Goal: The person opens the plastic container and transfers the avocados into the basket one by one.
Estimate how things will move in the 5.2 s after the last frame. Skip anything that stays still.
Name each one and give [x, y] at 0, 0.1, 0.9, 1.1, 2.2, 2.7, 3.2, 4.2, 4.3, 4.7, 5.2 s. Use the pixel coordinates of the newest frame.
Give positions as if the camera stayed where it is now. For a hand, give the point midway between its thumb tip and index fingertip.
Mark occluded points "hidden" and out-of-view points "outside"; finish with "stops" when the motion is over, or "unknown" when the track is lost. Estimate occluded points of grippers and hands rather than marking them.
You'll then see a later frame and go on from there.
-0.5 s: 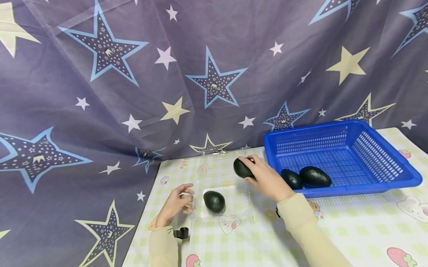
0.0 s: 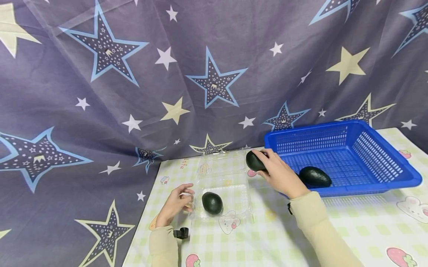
dark green avocado: [256, 162] [260, 160] [277, 154] [282, 156] [286, 164] stops
right hand: [248, 160] [252, 159] [269, 153] [274, 155] [278, 163] [277, 160] [265, 156] [218, 178] [214, 180] [204, 191] [200, 197]

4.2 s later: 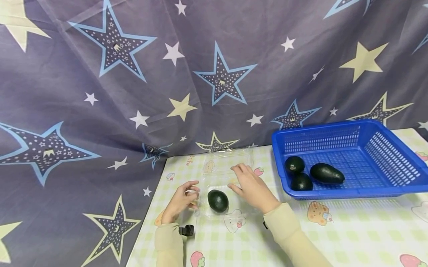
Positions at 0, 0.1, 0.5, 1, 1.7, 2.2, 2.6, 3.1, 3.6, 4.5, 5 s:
dark green avocado: [218, 201] [218, 201] [218, 201] [217, 200] [215, 201] [222, 190] [235, 180] [253, 169] [272, 161] [300, 163] [313, 165]
right hand: [224, 176] [221, 179] [210, 189] [206, 195] [204, 199] [212, 188] [224, 178] [243, 167] [261, 159] [289, 161] [301, 162]

